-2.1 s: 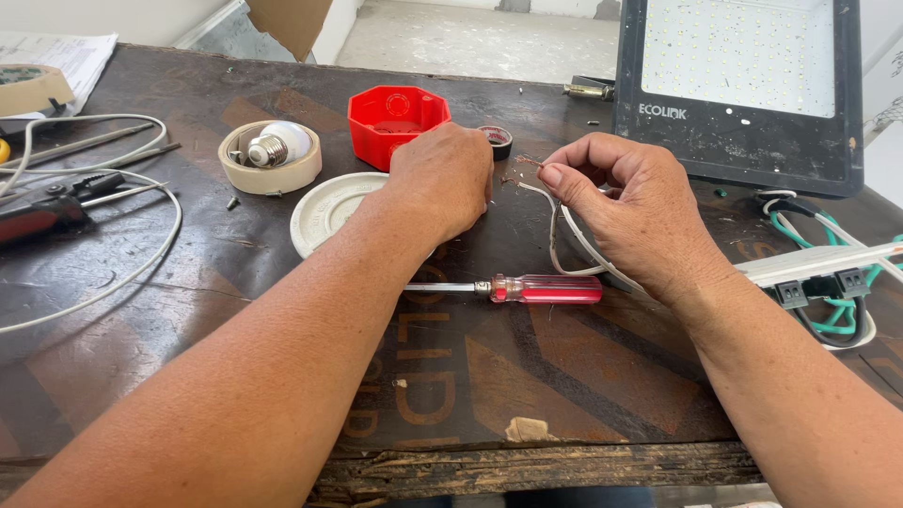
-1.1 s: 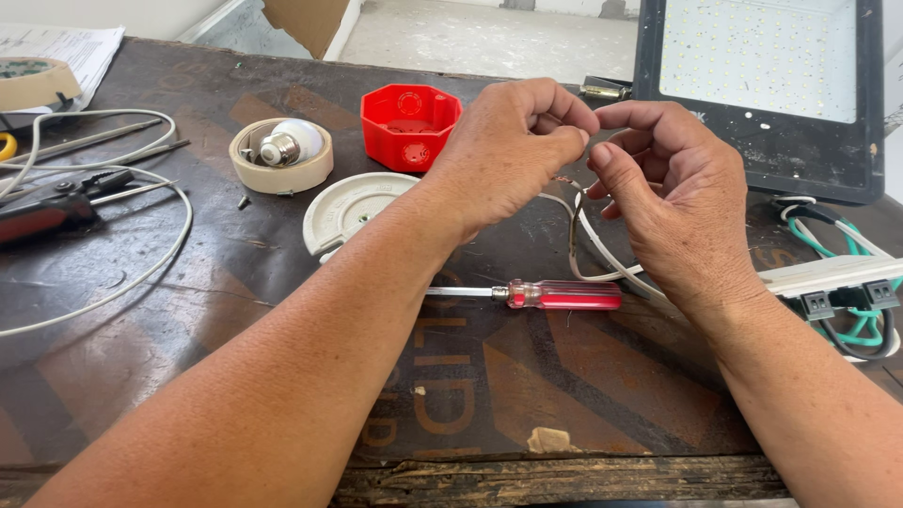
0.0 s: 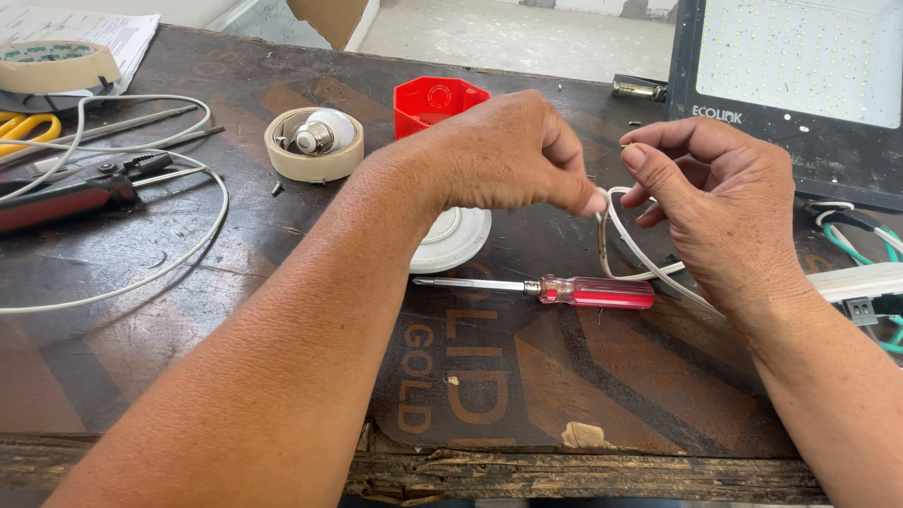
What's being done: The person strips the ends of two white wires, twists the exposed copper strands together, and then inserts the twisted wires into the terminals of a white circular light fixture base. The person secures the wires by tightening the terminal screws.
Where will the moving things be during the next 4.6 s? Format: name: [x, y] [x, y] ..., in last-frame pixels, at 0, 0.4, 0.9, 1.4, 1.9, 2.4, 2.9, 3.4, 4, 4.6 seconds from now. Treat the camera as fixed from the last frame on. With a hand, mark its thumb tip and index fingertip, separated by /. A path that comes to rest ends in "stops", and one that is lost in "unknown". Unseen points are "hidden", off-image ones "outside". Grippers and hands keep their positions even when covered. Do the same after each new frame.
white two-core wire with stripped ends: [605, 265] [605, 257] [604, 249] [610, 221] [600, 226] [590, 241] [593, 242] [592, 244] [577, 241] [600, 230]
left hand: [606, 217]/[571, 210] [602, 156]/[584, 163] [606, 123]/[597, 143] [604, 72]/[616, 92] [621, 54]/[618, 82] [623, 83]/[613, 95] [636, 76]/[618, 95] [627, 78]/[622, 99] [647, 84]/[604, 99] [633, 88]/[627, 85]
right hand: [631, 153]/[628, 152] [623, 162]/[618, 157] [642, 130]/[639, 126] [660, 67]/[654, 71] [652, 64]/[651, 72] [645, 91]/[645, 97] [658, 94]/[656, 98] [663, 99]/[666, 102] [642, 98]/[643, 106] [646, 69]/[654, 67]

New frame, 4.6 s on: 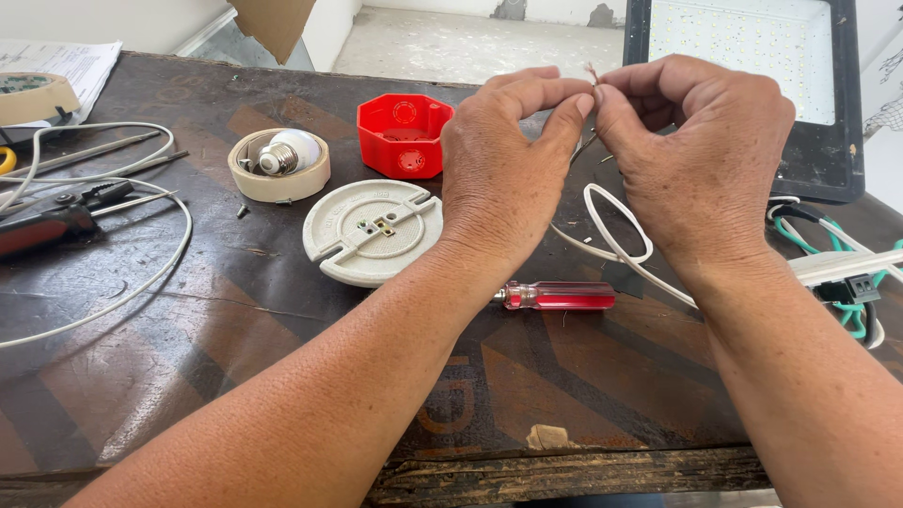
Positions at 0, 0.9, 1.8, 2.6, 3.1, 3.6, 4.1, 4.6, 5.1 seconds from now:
white two-core wire with stripped ends: [564, 237] [566, 247] [533, 244] [538, 243] [535, 245] [536, 247] stops
left hand: [587, 98]/[583, 95] [577, 118]/[577, 107] [559, 148]/[546, 139] [559, 146]/[551, 134] [561, 154]/[555, 149] [567, 155]/[557, 150] [574, 151]/[561, 144] [581, 165]/[568, 155] [560, 155]/[553, 157]
right hand: [597, 79]/[605, 77] [594, 104]/[594, 110] [642, 108]/[568, 145] [581, 138]/[573, 122] [575, 141]/[570, 154] [588, 143]/[581, 153] [634, 99]/[609, 180] [583, 133]/[603, 194] [604, 168]/[604, 99]

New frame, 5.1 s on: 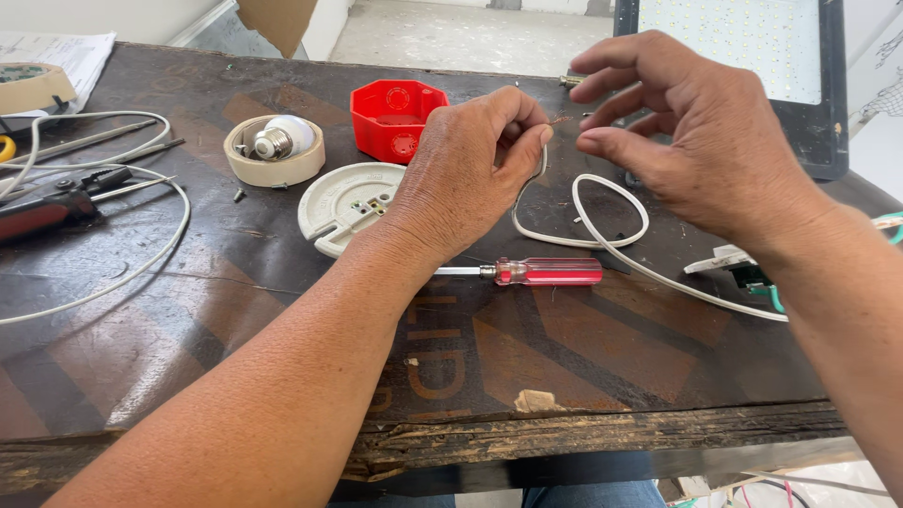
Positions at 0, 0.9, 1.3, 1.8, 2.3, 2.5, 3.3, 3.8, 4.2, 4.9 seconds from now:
left hand: [543, 134]/[537, 137] [558, 140]/[545, 143] [558, 135]/[546, 137] [556, 140]/[546, 144] [559, 152]/[550, 159] [559, 146]/[558, 144] [516, 137]/[519, 127] [562, 139]/[569, 146] [576, 190]/[576, 184] [587, 170]/[577, 147]
right hand: [582, 145]/[581, 78] [567, 126]/[582, 143] [580, 98]/[606, 157] [580, 141]/[580, 121] [588, 153]/[586, 132] [595, 141]/[603, 126] [590, 146]/[595, 145] [583, 152]/[592, 127] [598, 178]/[605, 165] [619, 141]/[614, 173]

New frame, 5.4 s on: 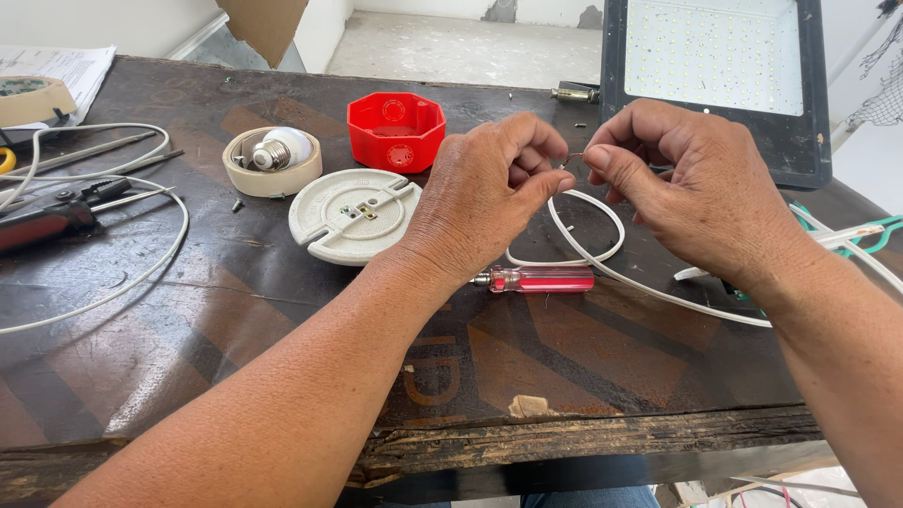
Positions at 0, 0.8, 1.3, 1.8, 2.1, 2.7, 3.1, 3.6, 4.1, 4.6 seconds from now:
white two-core wire with stripped ends: [516, 261] [510, 264] [504, 264] [516, 255] [530, 244] [519, 250] [514, 256] [528, 253] [522, 245] [516, 246]
left hand: [572, 179]/[562, 157] [551, 200]/[549, 195] [548, 186]/[546, 188] [574, 189]/[564, 191] [570, 170]/[558, 175] [562, 171]/[560, 182] [573, 187]/[569, 198] [581, 182]/[569, 188] [555, 162]/[553, 172] [569, 190]/[567, 191]
right hand: [599, 155]/[597, 166] [619, 151]/[626, 153] [603, 196]/[598, 137] [598, 172]/[599, 167] [599, 143]/[607, 174] [581, 188]/[579, 146] [601, 186]/[598, 166] [608, 169]/[612, 185] [626, 143]/[622, 127] [613, 174]/[610, 163]

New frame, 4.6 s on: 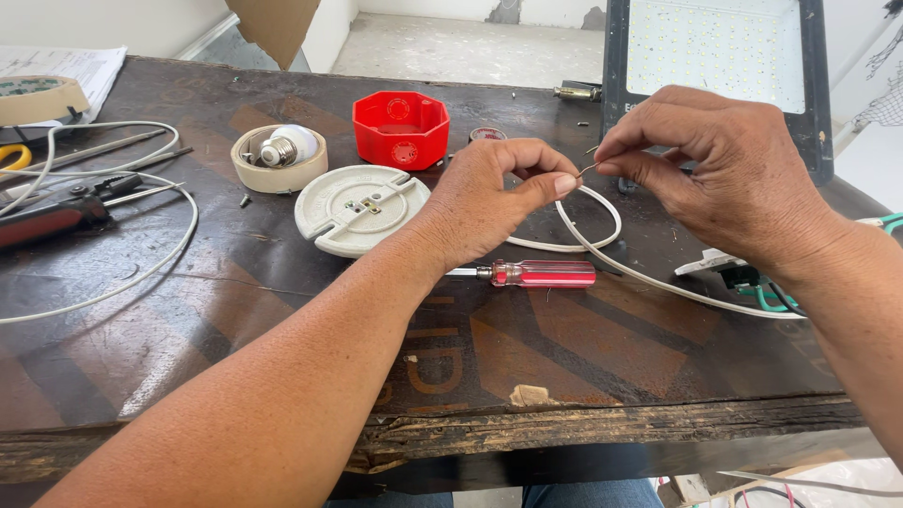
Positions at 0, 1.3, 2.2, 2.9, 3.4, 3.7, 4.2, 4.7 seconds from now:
white two-core wire with stripped ends: [519, 241] [539, 242] [535, 240] [531, 241] [542, 247] [556, 250] [526, 253] [526, 248]
left hand: [572, 185]/[570, 186] [562, 193]/[558, 197] [564, 214]/[564, 224] [553, 202]/[572, 202] [567, 206]/[578, 196] [575, 203]/[559, 103] [581, 185]/[581, 197] [580, 201]/[571, 209]
right hand: [615, 169]/[612, 158] [592, 192]/[604, 182] [611, 215]/[598, 192] [610, 206]/[604, 190] [578, 178]/[592, 168] [618, 152]/[608, 155] [624, 186]/[619, 186] [596, 205]/[589, 203]

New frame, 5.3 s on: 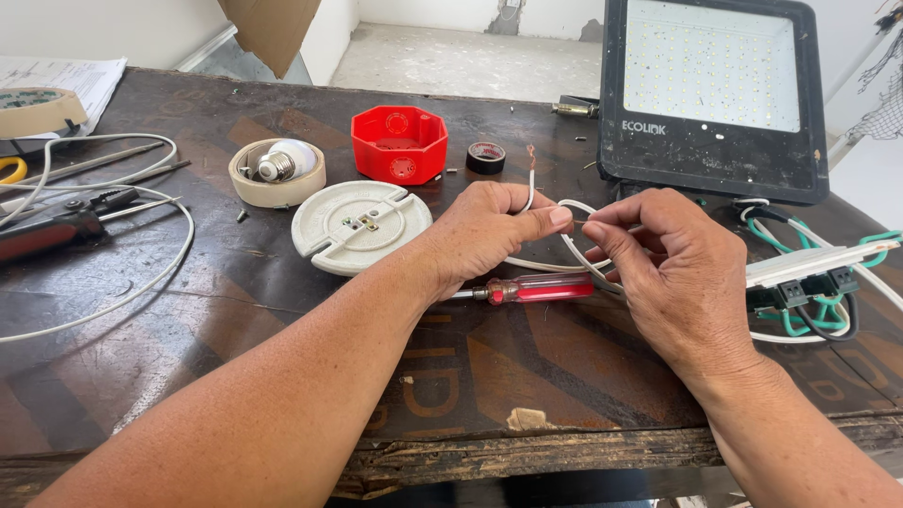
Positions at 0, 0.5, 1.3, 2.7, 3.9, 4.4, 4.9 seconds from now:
white two-core wire with stripped ends: [519, 262] [539, 263] [522, 263] [533, 253] [523, 267] [522, 265] [546, 247]
left hand: [568, 215]/[563, 229] [579, 233]/[572, 235] [572, 225]/[564, 244] [572, 219]/[566, 214] [553, 211]/[540, 256] [568, 206]/[578, 239] [578, 209]/[575, 199]
right hand: [595, 229]/[598, 230] [609, 221]/[625, 252] [582, 238]/[589, 230] [603, 222]/[606, 242] [576, 238]/[576, 189] [601, 211]/[606, 202] [613, 192]/[624, 207]

